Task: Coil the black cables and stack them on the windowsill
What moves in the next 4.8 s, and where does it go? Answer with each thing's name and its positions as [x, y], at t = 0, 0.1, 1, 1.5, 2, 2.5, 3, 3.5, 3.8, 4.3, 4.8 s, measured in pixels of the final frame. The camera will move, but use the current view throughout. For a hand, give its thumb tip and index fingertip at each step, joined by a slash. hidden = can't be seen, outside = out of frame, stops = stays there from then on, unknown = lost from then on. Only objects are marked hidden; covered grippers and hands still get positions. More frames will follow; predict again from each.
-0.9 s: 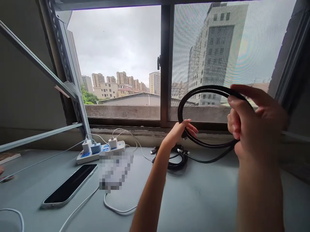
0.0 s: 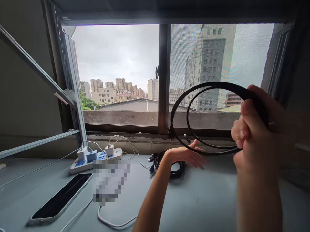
black cable: [216, 119] [215, 119] [195, 128] [181, 136] [179, 140] [185, 116] [185, 119] [179, 144] [180, 142] [180, 141] [179, 134]
left hand: [199, 142]/[208, 160] [191, 134]/[200, 145] [180, 116]/[182, 124] [170, 119]/[157, 133] [170, 119]/[155, 132] [163, 111]/[157, 127] [168, 116]/[158, 129] [178, 129]/[164, 135] [168, 115]/[165, 132] [170, 117]/[167, 130] [161, 111]/[154, 128]
right hand: [241, 101]/[247, 88] [241, 101]/[248, 88] [208, 111]/[208, 103] [191, 116]/[185, 111] [186, 116]/[183, 112] [204, 106]/[205, 130] [197, 109]/[198, 112] [175, 123]/[175, 114] [177, 122]/[177, 121] [179, 122]/[179, 118] [187, 116]/[186, 113]

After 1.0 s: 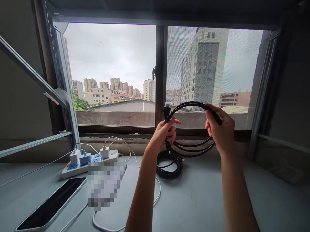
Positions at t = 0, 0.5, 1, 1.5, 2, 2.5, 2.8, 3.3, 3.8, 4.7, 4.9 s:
black cable: [192, 128] [179, 137] [177, 141] [182, 117] [183, 120] [177, 145] [178, 142] [178, 142] [177, 135] [179, 125] [176, 135]
left hand: [178, 117]/[179, 125] [168, 120]/[154, 134] [168, 120]/[153, 133] [161, 112]/[155, 128] [166, 117]/[157, 130] [176, 129]/[162, 136] [166, 116]/[163, 133] [168, 118]/[165, 130] [158, 112]/[152, 129] [148, 110]/[152, 129] [154, 110]/[157, 128]
right hand: [205, 112]/[205, 104] [189, 117]/[183, 112] [184, 117]/[181, 113] [202, 107]/[203, 130] [195, 110]/[195, 113] [173, 124]/[173, 114] [175, 123]/[175, 122] [177, 123]/[177, 119] [185, 116]/[183, 114] [187, 114]/[191, 110] [180, 119]/[181, 111]

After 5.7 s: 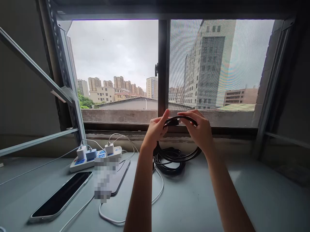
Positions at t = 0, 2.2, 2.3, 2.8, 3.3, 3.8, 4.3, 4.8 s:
black cable: [178, 139] [169, 157] [170, 158] [169, 155] [169, 159] stops
left hand: [170, 111]/[175, 121] [161, 153]/[159, 153] [161, 154]/[158, 155] [161, 149]/[159, 149] unknown
right hand: [181, 117]/[177, 115] [176, 149]/[178, 147] [177, 150]/[179, 149] [177, 150]/[179, 148] [175, 150]/[177, 148] [179, 148]/[181, 147] [180, 151]/[180, 150] [179, 155]/[180, 152]

